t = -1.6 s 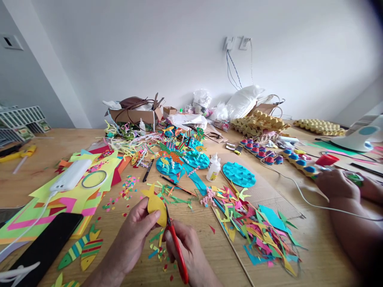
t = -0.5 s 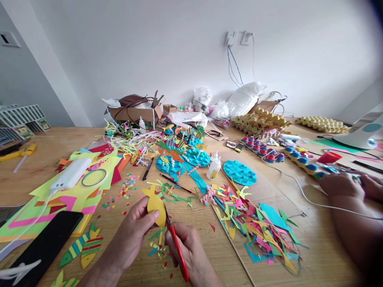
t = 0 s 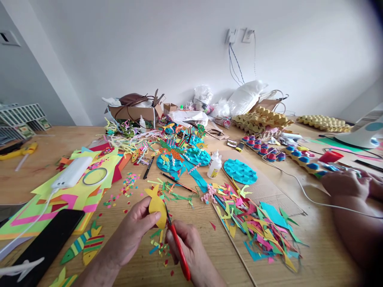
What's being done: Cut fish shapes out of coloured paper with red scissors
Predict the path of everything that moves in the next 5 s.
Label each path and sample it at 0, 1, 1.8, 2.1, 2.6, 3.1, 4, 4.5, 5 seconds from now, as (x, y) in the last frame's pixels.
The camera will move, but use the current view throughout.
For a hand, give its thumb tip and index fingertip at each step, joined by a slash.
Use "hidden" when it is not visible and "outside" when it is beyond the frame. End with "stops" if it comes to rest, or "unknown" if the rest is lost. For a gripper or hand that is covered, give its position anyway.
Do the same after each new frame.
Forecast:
yellow paper fish with red and green stripes: (157, 208) (157, 209) (159, 213) (158, 214) (159, 218) stops
left hand: (163, 212)/(161, 214) (161, 214)/(165, 213) (164, 211)/(160, 218) (162, 211)/(160, 218) (163, 215)/(164, 217) (163, 213)/(170, 207) (162, 210)/(168, 210) (165, 212)/(164, 219) (162, 211)/(166, 212)
right hand: (166, 228)/(171, 249) (165, 231)/(174, 249) (166, 232)/(174, 250) (166, 234)/(176, 252) (167, 236)/(173, 253) (167, 236)/(177, 252) (165, 234)/(177, 251) (166, 234)/(176, 250) (169, 233)/(178, 249)

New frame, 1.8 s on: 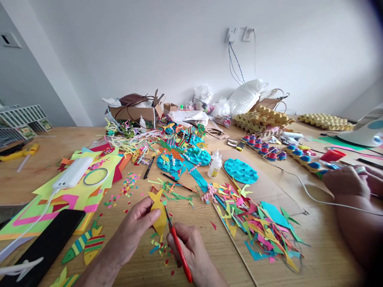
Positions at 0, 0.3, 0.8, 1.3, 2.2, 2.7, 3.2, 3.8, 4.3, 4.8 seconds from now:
yellow paper fish with red and green stripes: (159, 213) (158, 214) (159, 218) (159, 218) (158, 219) (161, 219) (158, 220) (101, 236) (105, 247) (109, 257)
left hand: (164, 211)/(160, 218) (162, 211)/(160, 217) (163, 214)/(164, 217) (163, 212)/(170, 207) (162, 210)/(168, 209) (165, 211)/(164, 218) (162, 210)/(166, 211) (101, 236)/(107, 235) (101, 261)/(112, 254) (102, 244)/(104, 252)

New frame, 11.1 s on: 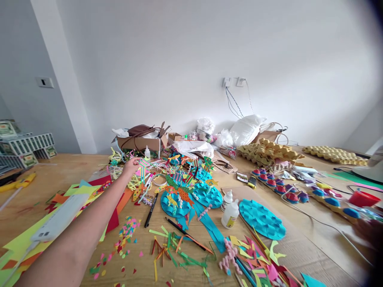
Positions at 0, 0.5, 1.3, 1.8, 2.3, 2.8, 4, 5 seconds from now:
red-handled scissors: hidden hidden outside (231, 281) (235, 272) (237, 272) (243, 278) outside
light green paper fish with pink and green strips: (141, 170) (148, 184) (170, 230) (191, 264) (199, 256) (204, 251) (208, 250) (207, 270)
pink paper fish with blue and orange strips: (139, 179) (143, 195) (161, 262) outside (183, 277) (190, 272) (193, 275) (112, 206)

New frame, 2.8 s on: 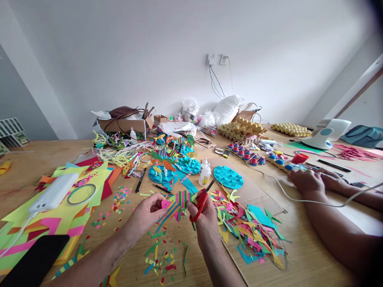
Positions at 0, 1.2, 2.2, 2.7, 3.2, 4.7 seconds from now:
red-handled scissors: (201, 202) (205, 204) (205, 214) (197, 206) (207, 205) (196, 204)
light green paper fish with pink and green strips: (183, 199) (186, 199) (185, 211) (177, 205) (163, 204) (164, 219)
pink paper fish with blue and orange strips: (171, 208) (171, 206) (103, 178) stops
left hand: (173, 207)/(168, 209) (168, 209)/(168, 205) (107, 166)/(107, 162) (170, 202)/(171, 198) (158, 205)/(159, 195) (158, 217)/(161, 199)
right hand: (187, 201)/(195, 199) (191, 200)/(197, 201) (188, 211)/(194, 207) (182, 205)/(189, 201) (194, 200)/(198, 197) (183, 207)/(187, 199)

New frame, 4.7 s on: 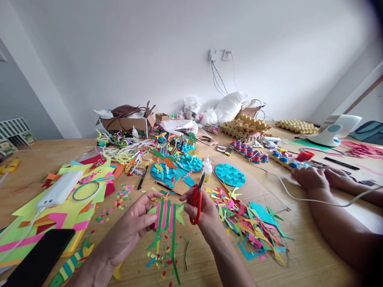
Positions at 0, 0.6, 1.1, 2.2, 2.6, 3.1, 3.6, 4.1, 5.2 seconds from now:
red-handled scissors: (197, 201) (191, 220) (185, 208) (194, 221) (181, 210) (179, 212) (173, 245) (175, 242) (177, 242)
light green paper fish with pink and green strips: (166, 215) (169, 230) (169, 215) (154, 206) (163, 203) (158, 208) (150, 204) (154, 207) (158, 210)
left hand: (159, 213)/(162, 196) (168, 222)/(174, 211) (167, 227)/(166, 217) (155, 210)/(152, 202) (163, 211)/(163, 199) (160, 215)/(161, 203) (153, 204)/(150, 201) (157, 208)/(154, 209) (162, 210)/(159, 208)
right hand: (184, 203)/(187, 196) (178, 223)/(176, 220) (170, 217)/(177, 206) (177, 227)/(182, 219) (163, 215)/(171, 205) (163, 219)/(169, 209) (166, 237)/(172, 252) (167, 234)/(172, 249) (168, 232)/(175, 250)

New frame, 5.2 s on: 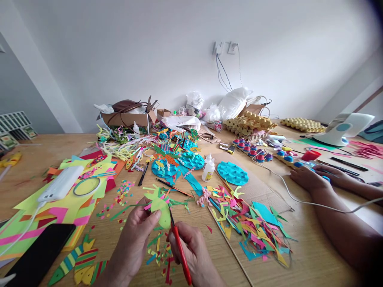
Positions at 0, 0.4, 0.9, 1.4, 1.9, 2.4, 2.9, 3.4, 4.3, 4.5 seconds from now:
red-handled scissors: (178, 242) (178, 243) (175, 246) (178, 246) (178, 247) (176, 248) stops
light green paper fish with pink and green strips: (159, 209) (158, 210) (156, 212) (161, 215) (160, 218) (159, 221) (160, 224) (159, 226) (160, 229) (158, 230)
left hand: (162, 209)/(160, 207) (161, 211)/(161, 207) (160, 212)/(159, 206) (165, 216)/(163, 211) (164, 216)/(162, 211) (163, 220)/(162, 212) (163, 219)/(163, 216) (163, 221)/(164, 218) (163, 222)/(164, 219) (161, 218)/(159, 219)
right hand: (169, 231)/(176, 250) (168, 234)/(178, 251) (166, 237)/(178, 253) (169, 238)/(176, 254) (169, 238)/(180, 253) (167, 239)/(181, 256) (169, 241)/(177, 257) (168, 241)/(180, 258) stops

